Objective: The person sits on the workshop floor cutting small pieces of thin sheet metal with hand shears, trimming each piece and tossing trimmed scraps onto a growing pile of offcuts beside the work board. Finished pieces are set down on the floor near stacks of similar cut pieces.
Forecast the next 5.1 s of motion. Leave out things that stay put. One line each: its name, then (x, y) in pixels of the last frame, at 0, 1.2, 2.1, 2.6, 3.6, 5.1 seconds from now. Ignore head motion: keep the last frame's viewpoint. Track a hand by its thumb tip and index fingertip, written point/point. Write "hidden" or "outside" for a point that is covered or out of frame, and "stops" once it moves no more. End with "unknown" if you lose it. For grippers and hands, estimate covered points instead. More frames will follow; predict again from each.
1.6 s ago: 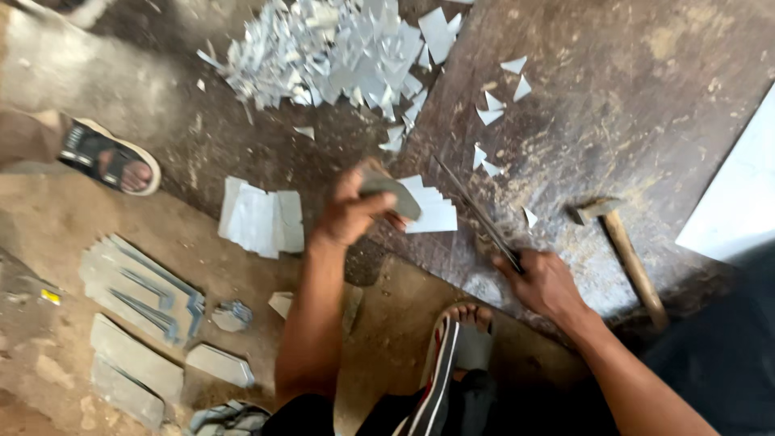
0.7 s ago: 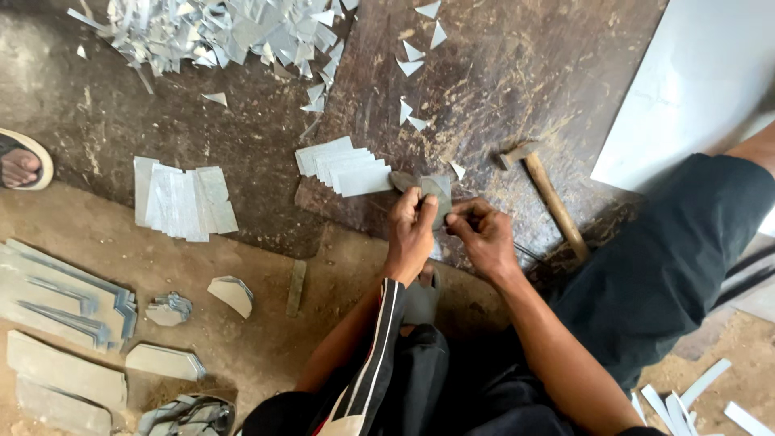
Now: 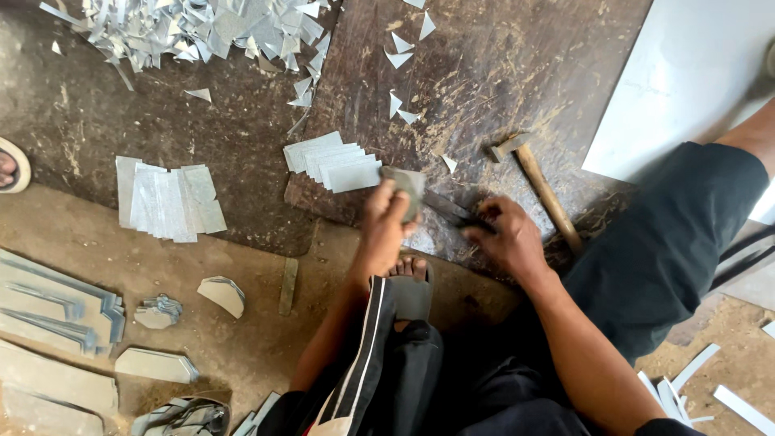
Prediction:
long metal hand shears: (466, 218) (430, 191) (420, 184) (410, 174) (394, 186) (385, 199)
greenish-grey curved metal template: (407, 188) (364, 139) (365, 118) (362, 135) (338, 142) (250, 153)
rounded silver sheet metal piece: (411, 185) (362, 130) (360, 111) (355, 134) (331, 143) (236, 152)
left hand: (405, 191)/(412, 189) (361, 138)/(367, 141) (362, 117)/(370, 119) (356, 129)/(363, 123) (332, 144)/(342, 135) (243, 142)/(258, 139)
right hand: (467, 235)/(482, 215) (443, 239)/(439, 226) (418, 207)/(420, 214) (413, 208)/(412, 209) (395, 210)/(403, 217) (394, 223)/(415, 222)

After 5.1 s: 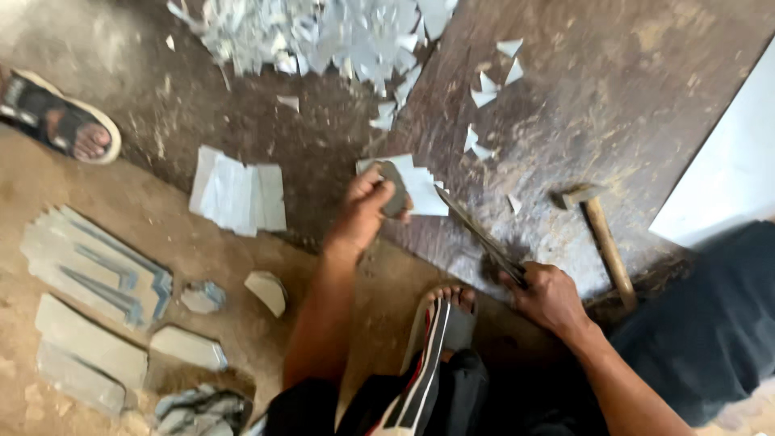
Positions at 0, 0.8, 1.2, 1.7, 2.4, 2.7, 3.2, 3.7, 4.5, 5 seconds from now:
greenish-grey curved metal template: (392, 189) (482, 243) (497, 257) (484, 258) (479, 261) (484, 272) (501, 260) (495, 257) (481, 263) (484, 263)
rounded silver sheet metal piece: (394, 190) (461, 249) (248, 291) (243, 292) (251, 289) stops
silver sheet metal blank: hidden hidden hidden hidden hidden hidden hidden (465, 251) (483, 267) (482, 267)
rectangular silver sheet metal blank: (426, 201) (426, 201) (426, 201) (426, 201) (426, 201) (414, 204) (410, 217) (463, 249) (469, 256) (453, 254)
left hand: (390, 178)/(401, 177) (457, 233)/(459, 232) (277, 278)/(275, 269) (245, 307)/(250, 292) (396, 218)/(390, 196) (405, 217)/(400, 190) (411, 226)/(407, 209) (459, 249)/(465, 232) (472, 249)/(477, 243) (449, 248)/(455, 247)
right hand: (500, 273)/(518, 275) (493, 248)/(494, 246) (508, 265)/(511, 263) (496, 266)/(500, 267) (489, 267)/(493, 261) (497, 276)/(500, 273) (509, 264)/(514, 260) (502, 260)/(502, 255) (489, 263)/(490, 268) (490, 263)/(488, 265)

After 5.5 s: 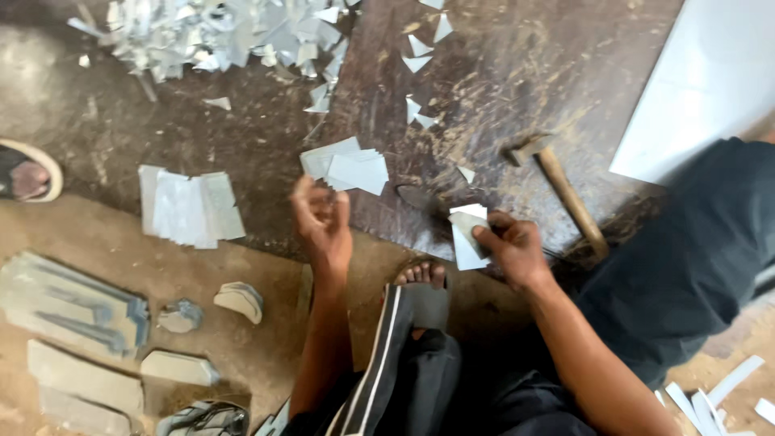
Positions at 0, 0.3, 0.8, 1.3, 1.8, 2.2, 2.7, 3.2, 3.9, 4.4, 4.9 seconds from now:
greenish-grey curved metal template: (473, 234) (450, 221) (443, 169) (440, 160) hidden hidden hidden (448, 146) (502, 255) (526, 277) (535, 294)
silver sheet metal blank: (469, 239) (448, 231) (443, 172) (441, 162) hidden hidden hidden (449, 149) (506, 249) (530, 271) (541, 288)
left hand: (345, 194)/(310, 173) (450, 224)/(447, 215) (380, 231)/(377, 218) (396, 197)/(392, 183) (418, 169)/(406, 146) (427, 141)/(431, 131) (427, 140)/(430, 127) (428, 158)/(425, 140) (492, 273)/(497, 268) (516, 297)/(517, 294) (530, 311)/(535, 279)
right hand: (475, 230)/(472, 227) (461, 234)/(461, 224) (467, 173)/(460, 168) (471, 152)/(461, 150) (453, 113)/(447, 122) (467, 172)/(480, 175) (443, 172)/(458, 165) (454, 171)/(460, 166) (526, 265)/(533, 243) (551, 286)/(559, 265) (551, 293)/(547, 291)

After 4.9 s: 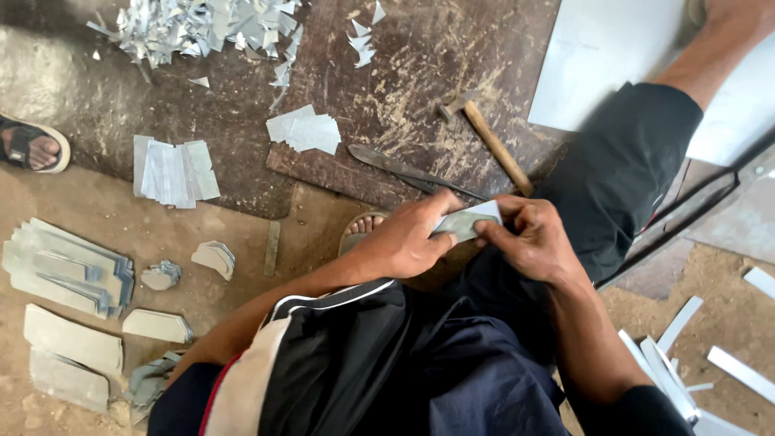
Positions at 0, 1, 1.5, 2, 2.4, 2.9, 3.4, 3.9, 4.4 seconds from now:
long metal hand shears: (419, 177) (445, 194) (439, 199) (429, 147) (411, 129) (391, 95) (383, 70) (382, 72) (384, 84)
greenish-grey curved metal template: (465, 225) (365, 136) (326, 140) (321, 69) (337, 44) (308, 10) outside outside (297, 3)
silver sheet metal blank: (470, 219) (367, 134) (327, 136) (318, 65) (332, 41) (302, 5) outside outside outside
left hand: (458, 235)/(460, 207) (357, 140)/(365, 134) (318, 143)/(320, 133) (315, 72)/(315, 63) (331, 45)/(328, 32) (297, 12)/(297, 2) outside outside outside
right hand: (482, 227)/(479, 227) (454, 215)/(465, 206) (448, 230)/(467, 243) (427, 178)/(429, 183) (410, 156)/(408, 151) (387, 125)/(395, 134) (384, 126)/(386, 97) (374, 118)/(387, 108) (391, 122)/(389, 120)

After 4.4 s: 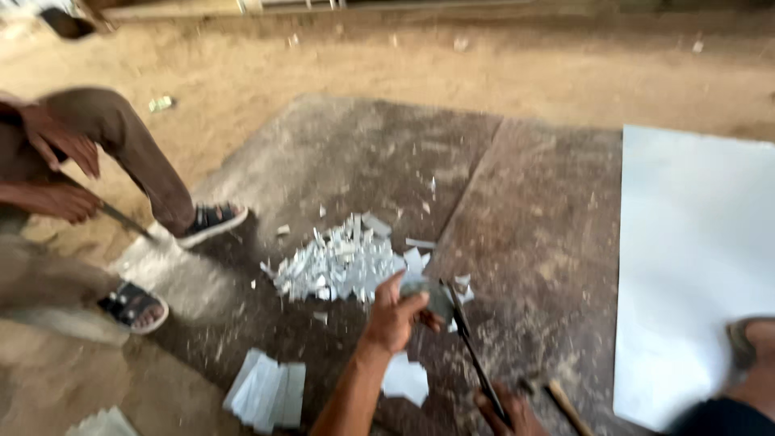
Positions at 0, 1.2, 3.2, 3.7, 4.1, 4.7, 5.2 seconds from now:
long metal hand shears: (472, 355) (483, 391) hidden hidden hidden (485, 400) (486, 400)
greenish-grey curved metal template: (427, 297) (442, 353) (439, 339) (423, 342) (417, 341) (441, 332) (448, 337)
silver sheet metal blank: (425, 294) (439, 347) (441, 338) (427, 338) (420, 337) (444, 330) (451, 335)
left hand: (422, 292)/(404, 266) (439, 348)/(445, 337) (437, 321)/(439, 319) (423, 327)/(428, 323) (414, 334)/(419, 332) (440, 326)/(444, 330) (447, 331)/(448, 333)
right hand: (480, 391)/(473, 386) (486, 425)/outside unknown

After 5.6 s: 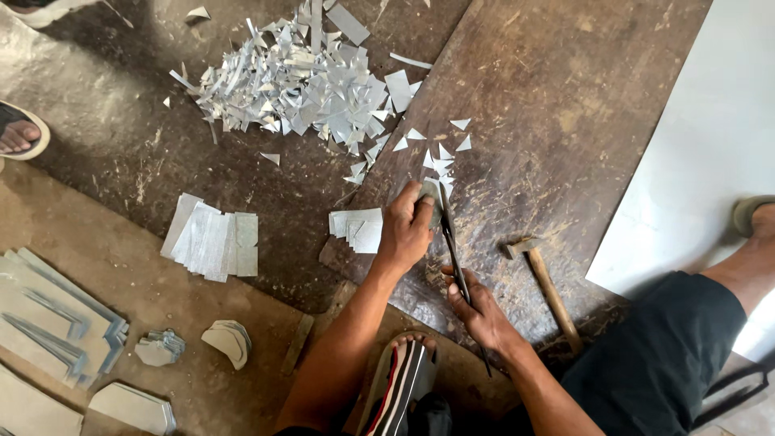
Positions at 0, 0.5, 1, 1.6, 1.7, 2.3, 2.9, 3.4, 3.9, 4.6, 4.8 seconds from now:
long metal hand shears: (455, 260) (453, 257) (444, 253) (444, 263) (440, 262) (436, 258) (431, 261) (425, 262) (410, 215) (475, 291) (475, 291)
greenish-grey curved metal template: (430, 202) (432, 204) (419, 204) (418, 227) (417, 230) (405, 223) (395, 226) (387, 230) (324, 164) (422, 261) (429, 263)
silver sheet metal blank: (434, 200) (435, 202) (422, 203) (421, 225) (421, 228) (407, 223) (396, 226) (388, 230) (325, 164) (416, 255) (424, 257)
left hand: (431, 198)/(433, 201) (431, 201)/(437, 202) (420, 202)/(423, 203) (418, 221)/(423, 225) (417, 223)/(419, 230) (405, 221)/(404, 225) (398, 226)/(391, 225) (388, 225)/(386, 227) (333, 159)/(339, 162) (423, 258)/(424, 250) (430, 259)/(433, 252)
right hand: (451, 286)/(447, 271) (448, 283)/(447, 283) (441, 277)/(434, 278) (441, 283)/(435, 278) (440, 283)/(438, 281) (434, 278)/(431, 281) (430, 281)/(431, 287) (424, 280)/(431, 285) (408, 238)/(424, 257) (429, 272)/(439, 268) (437, 270)/(440, 271)

